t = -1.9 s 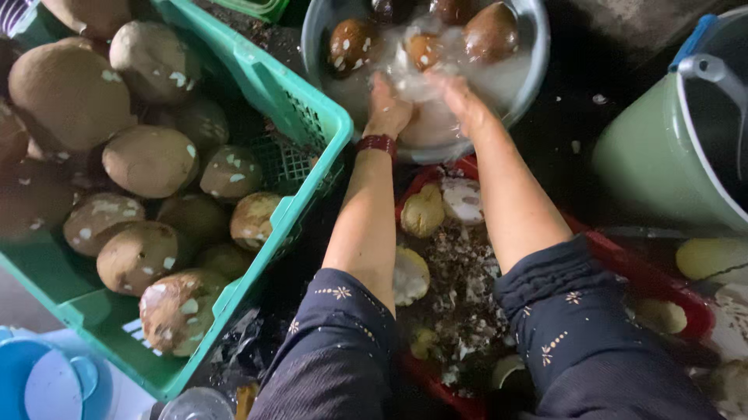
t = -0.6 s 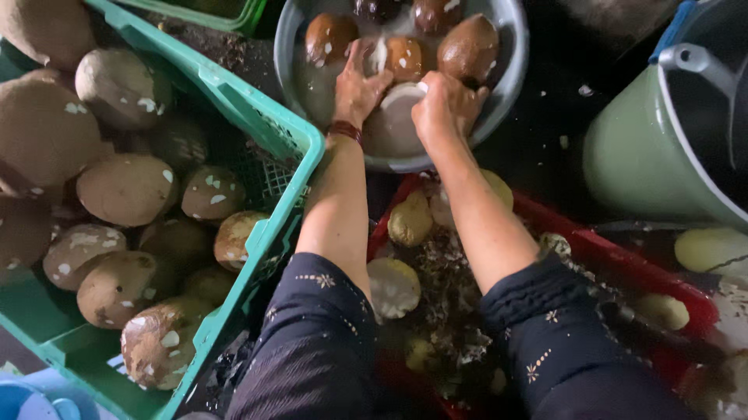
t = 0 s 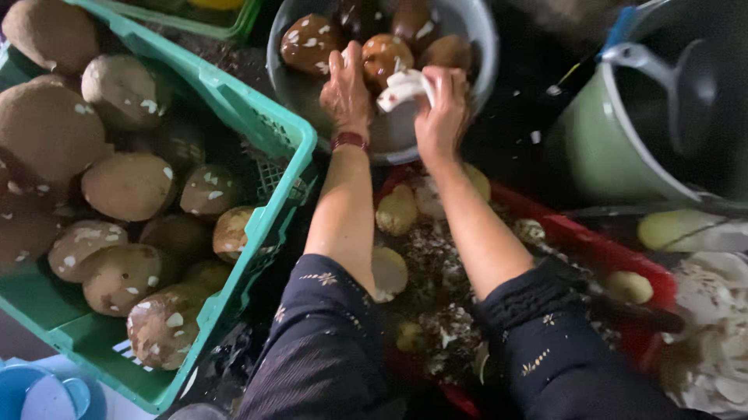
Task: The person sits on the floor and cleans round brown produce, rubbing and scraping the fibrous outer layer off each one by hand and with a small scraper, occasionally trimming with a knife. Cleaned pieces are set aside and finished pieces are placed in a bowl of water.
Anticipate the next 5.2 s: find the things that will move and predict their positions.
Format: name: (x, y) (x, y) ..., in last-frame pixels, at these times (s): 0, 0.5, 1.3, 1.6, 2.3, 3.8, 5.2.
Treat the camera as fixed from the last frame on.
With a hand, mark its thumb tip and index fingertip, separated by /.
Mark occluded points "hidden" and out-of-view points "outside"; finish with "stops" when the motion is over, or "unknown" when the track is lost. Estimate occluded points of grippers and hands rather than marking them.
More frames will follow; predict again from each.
stack of white coconut flesh pieces: (407, 89) (431, 98) (564, 306) outside (728, 395) outside hidden
left hand: (356, 65)/(355, 39) (382, 73)/(380, 51) (545, 323)/(529, 294) outside/(619, 390) (458, 351)/(455, 325) (448, 359)/(446, 344) outside/(319, 402)
right hand: (426, 92)/(426, 72) (437, 83)/(459, 63) (571, 319)/(577, 290) outside (737, 399)/outside outside unknown

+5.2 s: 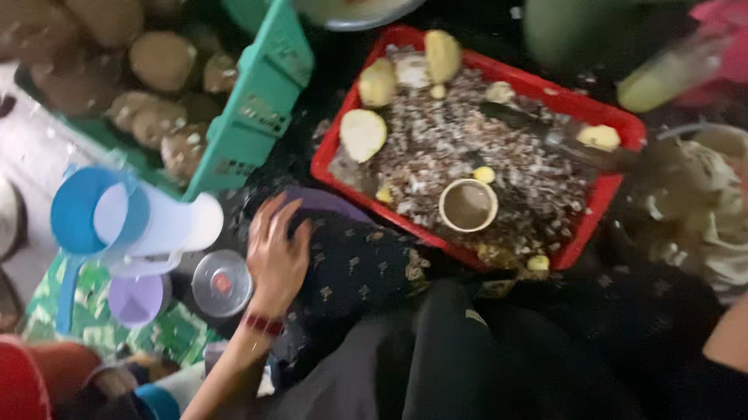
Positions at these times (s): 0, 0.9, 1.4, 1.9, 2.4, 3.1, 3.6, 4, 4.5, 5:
small orange-brown coconut: outside outside outside outside outside outside outside outside (464, 108) (470, 206)
small dark scraper: (480, 160) (480, 160) (480, 160) (480, 160) (480, 160) (480, 160) (548, 153) (548, 154) (575, 104) (561, 157)
crumpled brownish plastic wrapper: hidden (227, 353) (230, 367) (246, 338) (248, 346) hidden hidden hidden hidden hidden
left hand: (301, 226)/(293, 206) (252, 371)/(236, 346) (251, 384)/(230, 382) (231, 349)/(211, 369) (264, 346)/(252, 346) (389, 118)/(394, 102) (379, 7)/outside outside (454, 138)/(458, 59) (468, 133)/(422, 67)

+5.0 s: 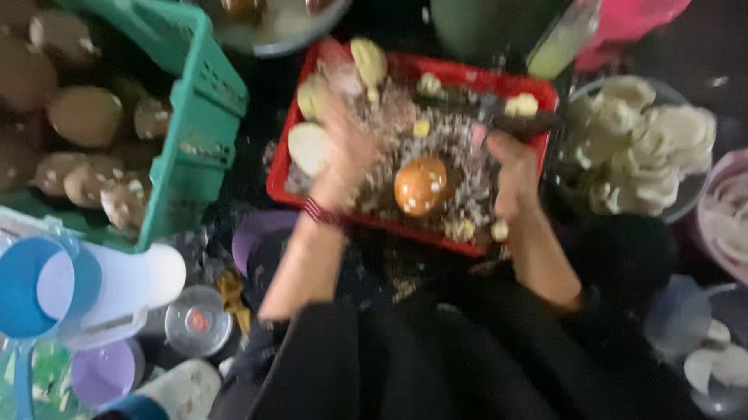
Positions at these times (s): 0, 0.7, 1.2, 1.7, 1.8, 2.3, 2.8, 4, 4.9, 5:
small dark scraper: (487, 121) (441, 152) (420, 171) (395, 192) (405, 188) (448, 172) hidden hidden hidden (416, 179)
left hand: (402, 114)/(347, 63) (440, 220)/(413, 159) (434, 216)/(422, 163) (439, 214)/(424, 159) (434, 219)/(424, 163) (436, 221)/(431, 156) (434, 217)/(417, 160) (433, 221)/(428, 158) (439, 214)/(425, 161) (438, 205)/(423, 157)
right hand: (491, 142)/(478, 135) (451, 162)/(439, 157) (436, 163)/(428, 162) (433, 181)/(434, 165) (434, 174)/(429, 170) (451, 155)/(439, 159) (432, 161)/(430, 167) (450, 152)/(441, 158) (440, 157)/(432, 157) (432, 176)/(431, 166)

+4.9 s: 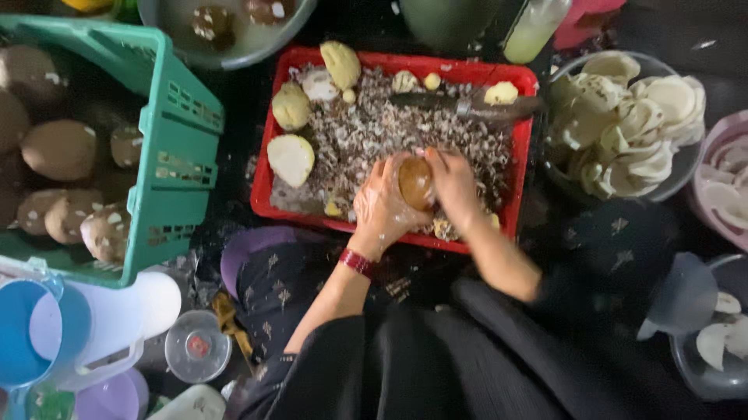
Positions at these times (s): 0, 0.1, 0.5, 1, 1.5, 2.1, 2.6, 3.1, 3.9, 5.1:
small orange-brown coconut: (414, 183) (409, 179) (419, 181) (409, 180) (401, 179) (417, 159) (411, 152) (408, 179) stops
small dark scraper: hidden (399, 177) (431, 137) (406, 157) (376, 180) hidden hidden hidden (378, 180) (404, 169)
left hand: (427, 210)/(407, 157) (425, 201)/(405, 154) (431, 215)/(402, 146) (425, 200)/(401, 156) (422, 193)/(404, 150) (432, 193)/(398, 137) (434, 186)/(395, 127) (432, 205)/(405, 149) (428, 200)/(419, 165) (432, 202)/(411, 156)
right hand: (422, 151)/(414, 152) (415, 172)/(414, 162) (432, 147)/(423, 152) (412, 157)/(409, 146) (405, 164)/(408, 149) (429, 128)/(425, 134) (426, 122)/(415, 118) (416, 177)/(413, 165) stops

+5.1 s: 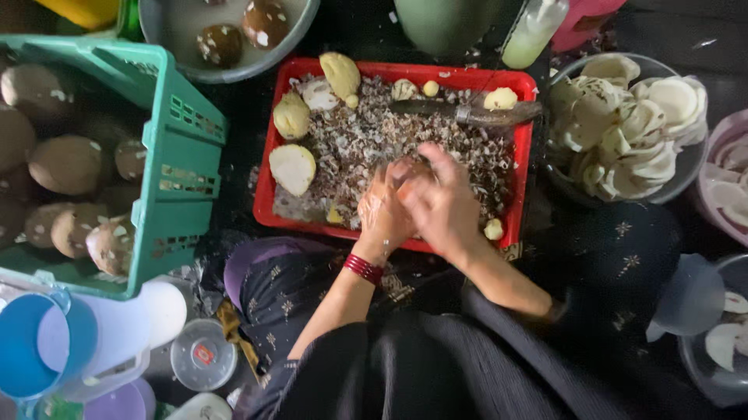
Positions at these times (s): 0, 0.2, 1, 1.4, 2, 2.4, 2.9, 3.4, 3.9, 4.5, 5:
small orange-brown coconut: (409, 180) (417, 185) (407, 180) (405, 179) (410, 185) (405, 186) (417, 190) (422, 191) (413, 184) (410, 181) (416, 186)
small dark scraper: (403, 175) (399, 177) (380, 188) (378, 184) (388, 168) (394, 158) (413, 144) (428, 132) (409, 161) (387, 177) hidden
left hand: (432, 206)/(410, 162) (434, 216)/(409, 162) (428, 203)/(403, 159) (432, 206)/(408, 157) (431, 212)/(402, 159) (428, 199)/(404, 157) (434, 221)/(410, 164) (426, 203)/(411, 151) (429, 208)/(407, 159) (430, 200)/(410, 163) (436, 213)/(414, 161)
right hand: (415, 178)/(415, 169) (420, 172)/(418, 168) (419, 183)/(415, 171) (405, 188)/(407, 177) (420, 169)/(415, 170) (416, 174)/(411, 164) (415, 156)/(410, 166) (436, 146)/(420, 148) (413, 173)/(407, 164) (413, 181)/(415, 176) (462, 144)/(461, 138)

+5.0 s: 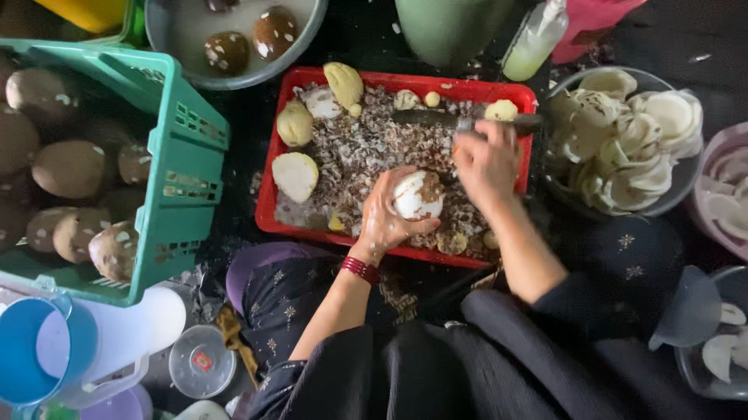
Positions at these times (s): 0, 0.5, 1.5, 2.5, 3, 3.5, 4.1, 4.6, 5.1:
large knife with wooden handle: (465, 123) (459, 139) (399, 135) (399, 135) (399, 135) (458, 107) (449, 133) (416, 163) (401, 145)
left hand: (437, 222)/(416, 170) (437, 222)/(413, 168) (439, 220)/(415, 165) (441, 222)/(415, 167) (439, 222)/(416, 165) (439, 221)/(416, 164) (437, 218)/(413, 164) (415, 136)/(418, 129) (324, 115)/(337, 111)
right hand: (463, 154)/(462, 148) (463, 151)/(463, 131) (454, 115)/(454, 91) (474, 88)/(476, 93) (496, 115)/(483, 106) (486, 125)/(483, 101) (470, 157)/(448, 144) (446, 165)/(425, 133) (531, 109)/(516, 110)

